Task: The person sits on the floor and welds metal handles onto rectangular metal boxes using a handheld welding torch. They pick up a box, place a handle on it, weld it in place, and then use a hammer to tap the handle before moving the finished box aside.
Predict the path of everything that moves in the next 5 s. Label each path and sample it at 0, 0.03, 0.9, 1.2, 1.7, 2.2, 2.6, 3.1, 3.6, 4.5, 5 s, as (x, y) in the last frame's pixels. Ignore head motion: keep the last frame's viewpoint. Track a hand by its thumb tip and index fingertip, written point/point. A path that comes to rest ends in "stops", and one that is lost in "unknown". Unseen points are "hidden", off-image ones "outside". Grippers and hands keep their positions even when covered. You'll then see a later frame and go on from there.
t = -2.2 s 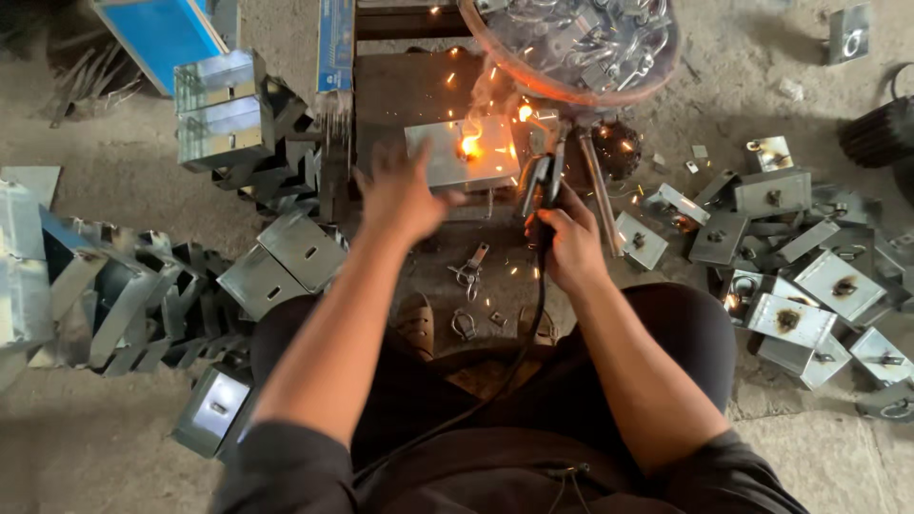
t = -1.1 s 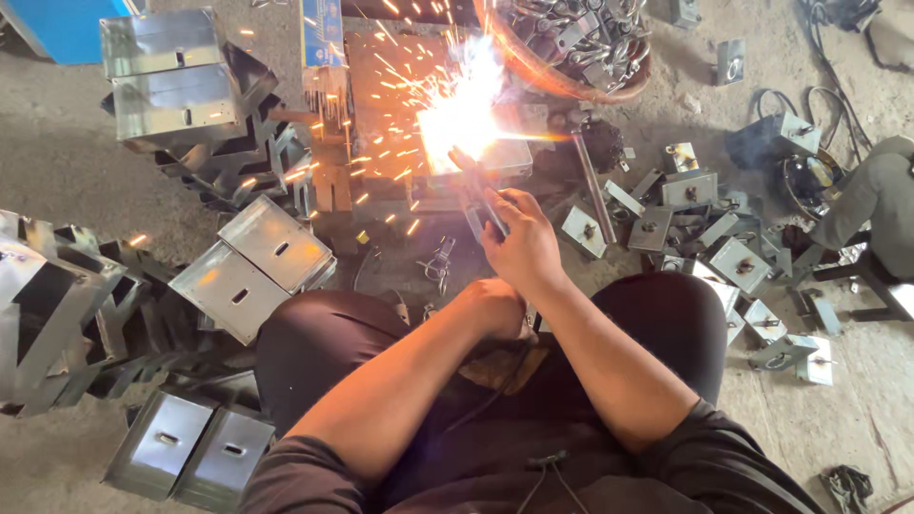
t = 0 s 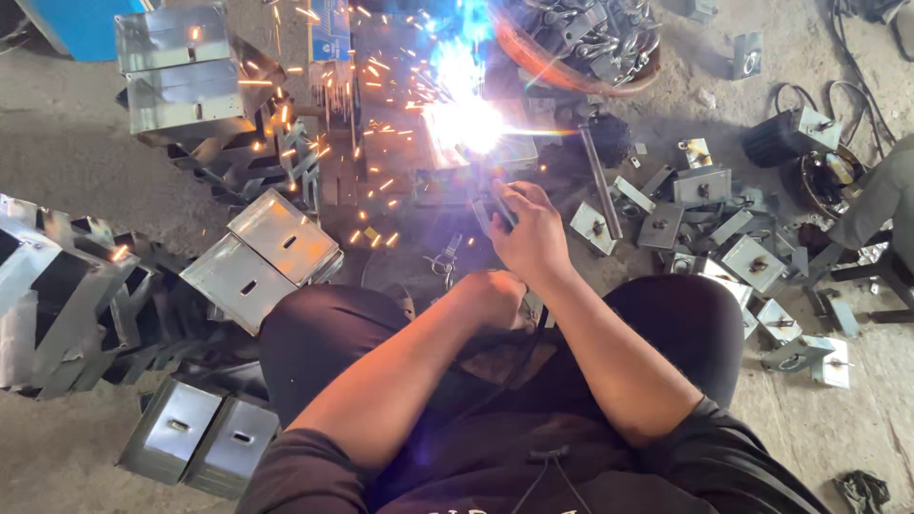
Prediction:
welding torch (electrode holder): (490, 197) (488, 195) (741, 302) (711, 371) (724, 381) stops
rectangular metal box: (483, 136) (483, 136) (483, 136) (483, 136) (653, 226) (612, 123) stops
rectangular metal box: (238, 284) (238, 284) (238, 284) (238, 284) (238, 284) (238, 284) (238, 284) (238, 284) (134, 328) (492, 189) (488, 173)
left hand: (528, 330)/(518, 296) (527, 331)/(517, 296) (442, 198)/(433, 92) (466, 185)/(459, 84) (735, 236)/(765, 160) (585, 282)/(580, 235) (260, 372)/(244, 368) (207, 399)/(194, 390) (26, 320)/(38, 305) (481, 247)/(511, 219) (645, 115)/(634, 86)
right hand: (497, 217)/(497, 182) (496, 216)/(497, 182) (810, 310)/(774, 295) (781, 376)/(755, 378) (853, 438)/(840, 447) (878, 361)/(867, 373) (654, 229)/(652, 223) (479, 226)/(482, 228) (533, 243)/(530, 239) (594, 216)/(590, 208) (593, 195)/(592, 190)

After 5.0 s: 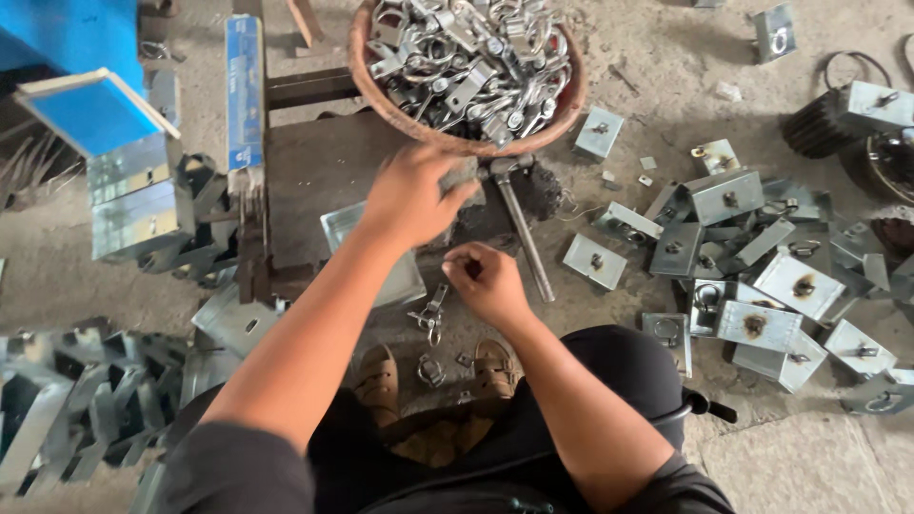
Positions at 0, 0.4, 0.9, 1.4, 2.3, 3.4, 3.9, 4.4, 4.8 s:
welding torch (electrode holder): (711, 408) (711, 408) (711, 408) (711, 408) (711, 408) (711, 408) (711, 408) (720, 393) (638, 243)
rectangular metal box: (371, 254) (371, 254) (371, 254) (371, 254) (371, 254) (323, 224) (342, 233) (343, 224) (341, 217)
metal ring handle: hidden hidden (448, 231) (344, 242) (356, 238) (299, 191) (339, 227) (342, 211) (335, 204)
ball-peen hammer: (518, 221) (518, 221) (518, 221) (513, 202) hidden (507, 202) (517, 223) stops
left hand: (469, 190)/(457, 163) (540, 94)/(489, 76) (446, 209)/(441, 213) (333, 212)/(330, 218) (346, 207)/(349, 209) (313, 240)/(305, 237) (344, 234)/(335, 215) (338, 205)/(337, 198) (330, 202)/(326, 194)
right hand: (446, 266)/(449, 259) (453, 254)/(457, 249) (453, 269)/(469, 226) (505, 254)/(522, 222) unknown

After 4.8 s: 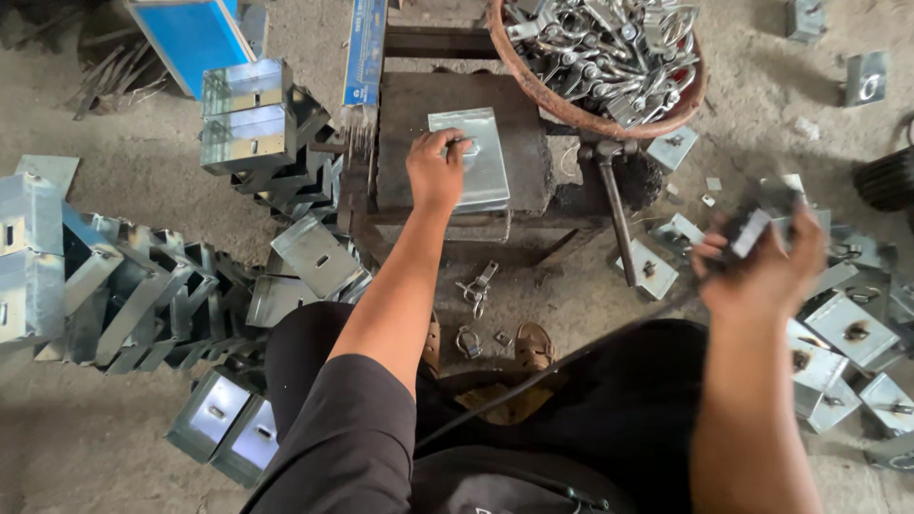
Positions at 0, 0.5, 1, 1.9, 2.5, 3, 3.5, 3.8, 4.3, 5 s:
welding torch (electrode holder): (743, 240) (547, 190) (533, 181) (525, 185) (526, 186) (519, 187) (518, 191) (518, 191) (521, 193) (573, 186)
left hand: (461, 143)/(460, 134) (460, 133)/(460, 127) (463, 134)/(465, 127) (466, 132)/(466, 125) (468, 132)/(466, 126) (464, 132)/(463, 128) (464, 134)/(464, 129) (460, 139)/(462, 129) (459, 139)/(459, 132) (432, 149)/(409, 131)
right hand: (798, 216)/(749, 212) (528, 210)/(554, 181) (512, 212)/(543, 176) (499, 218)/(535, 180) (500, 219)/(538, 180) (493, 220)/(529, 179) (492, 222)/(528, 183) (492, 224)/(527, 182) (489, 228)/(523, 180) (548, 204)/(580, 169)

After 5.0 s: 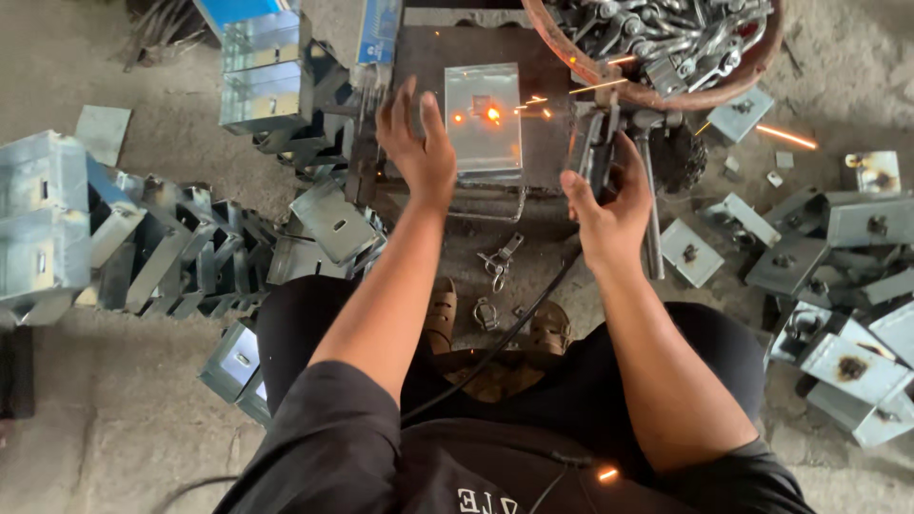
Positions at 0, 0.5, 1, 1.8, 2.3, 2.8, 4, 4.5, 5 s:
welding torch (electrode holder): (596, 154) (628, 185) (662, 164) (791, 340) (792, 377) (792, 429) stops
rectangular metal box: (483, 121) (480, 138) (495, 133) (477, 137) (533, 212) (496, 132) (486, 123) stops
metal ring handle: (484, 109) (481, 123) (493, 113) (484, 116) (544, 203) (500, 124) (517, 130) stops
ball-peen hammer: (648, 186) (648, 186) (648, 186) (648, 186) (648, 186) (648, 186) (639, 110) (622, 99) (622, 101)
left hand: (443, 105)/(418, 83) (525, 187)/(447, 150) (434, 190)/(514, 186) (402, 179)/(492, 195) (431, 214)/(516, 246) (451, 127)/(465, 134) (484, 89)/(475, 100) stops
right hand: (566, 174)/(611, 133) (606, 205)/(642, 162) (645, 185)/(667, 147) (827, 351)/(789, 328) (749, 310)/(761, 260) (530, 136)/(553, 125) (625, 214)/(654, 187) (613, 207)/(639, 171) (610, 208)/(635, 172)

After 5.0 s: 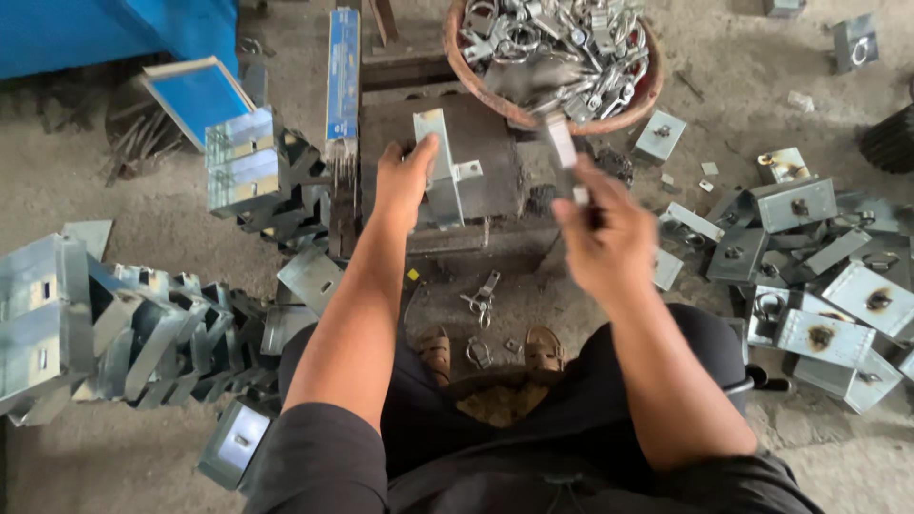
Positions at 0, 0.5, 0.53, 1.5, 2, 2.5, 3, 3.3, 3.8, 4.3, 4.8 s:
rectangular metal box: (438, 168) (432, 165) (435, 165) (486, 171) (479, 224) (468, 213) (466, 214) (464, 214) (466, 214) (476, 219) (470, 171)
metal ring handle: (467, 170) (459, 165) (462, 166) (468, 183) (463, 231) (451, 223) (451, 222) (451, 222) (452, 221) (459, 226) (448, 183)
ball-peen hammer: (557, 136) (534, 162) (546, 157) (658, 177) (657, 185) (528, 245) (516, 230) (519, 224) (506, 243) (585, 175) (579, 171)
left hand: (433, 139)/(427, 150) (424, 134)/(417, 146) (427, 132)/(419, 147) (455, 175)/(437, 153) (445, 220)/(425, 204) (433, 217)/(415, 209) (432, 217)/(414, 207) (433, 216)/(415, 207) (433, 217)/(414, 208) (438, 218)/(421, 202) (440, 193)/(420, 178)
right hand: (559, 210)/(573, 177) (542, 222)/(552, 194) (550, 218)/(560, 192) (626, 194)/(628, 206) (625, 200)/(638, 198) (537, 252)/(542, 239) (529, 255)/(532, 243) (532, 250)/(539, 240) (528, 261)/(531, 244) (599, 211)/(607, 193) (590, 204)/(602, 184)

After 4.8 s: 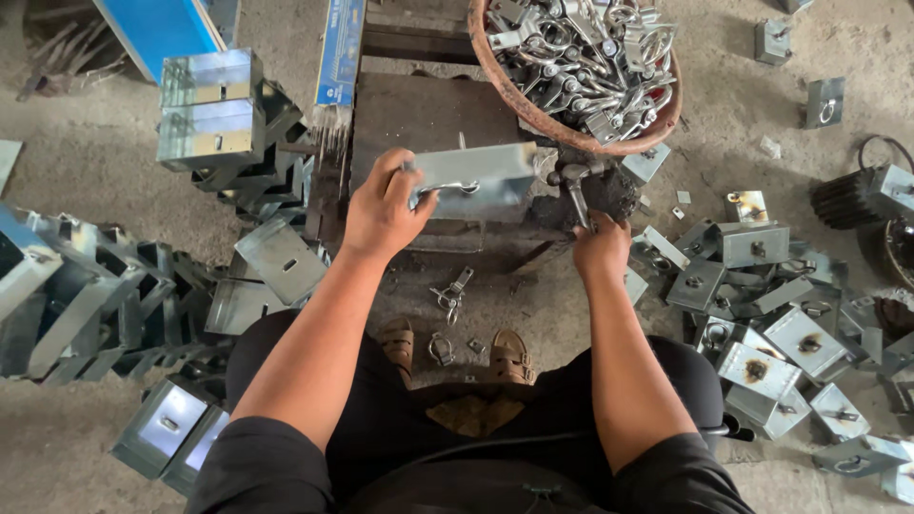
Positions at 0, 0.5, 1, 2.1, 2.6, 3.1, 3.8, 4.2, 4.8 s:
welding torch (electrode holder): (738, 431) (724, 431) (711, 432) (602, 237) (527, 218) (517, 225) (514, 224) (514, 225) (526, 219)
rectangular metal box: (471, 181) (462, 183) (446, 180) (460, 185) (465, 180) stops
metal ring handle: (446, 190) (466, 174) (452, 178) (467, 180) (470, 177) hidden hidden hidden hidden
ball-peen hammer: (576, 196) (589, 229) stops
left hand: (434, 200)/(415, 180) (432, 223)/(419, 190) (413, 215)/(397, 187) (412, 226)/(395, 204) (420, 218)/(406, 197) (418, 216)/(411, 196) (418, 217)/(408, 197) (422, 217)/(411, 198) (424, 212)/(411, 194)
right hand: (579, 229)/(593, 211) (617, 230)/(641, 213) (718, 420)/(714, 430) (572, 237)/(587, 214) (505, 253)/(541, 217) (497, 257)/(526, 224) (501, 255)/(521, 228) (503, 256)/(524, 230) (528, 245)/(542, 220)

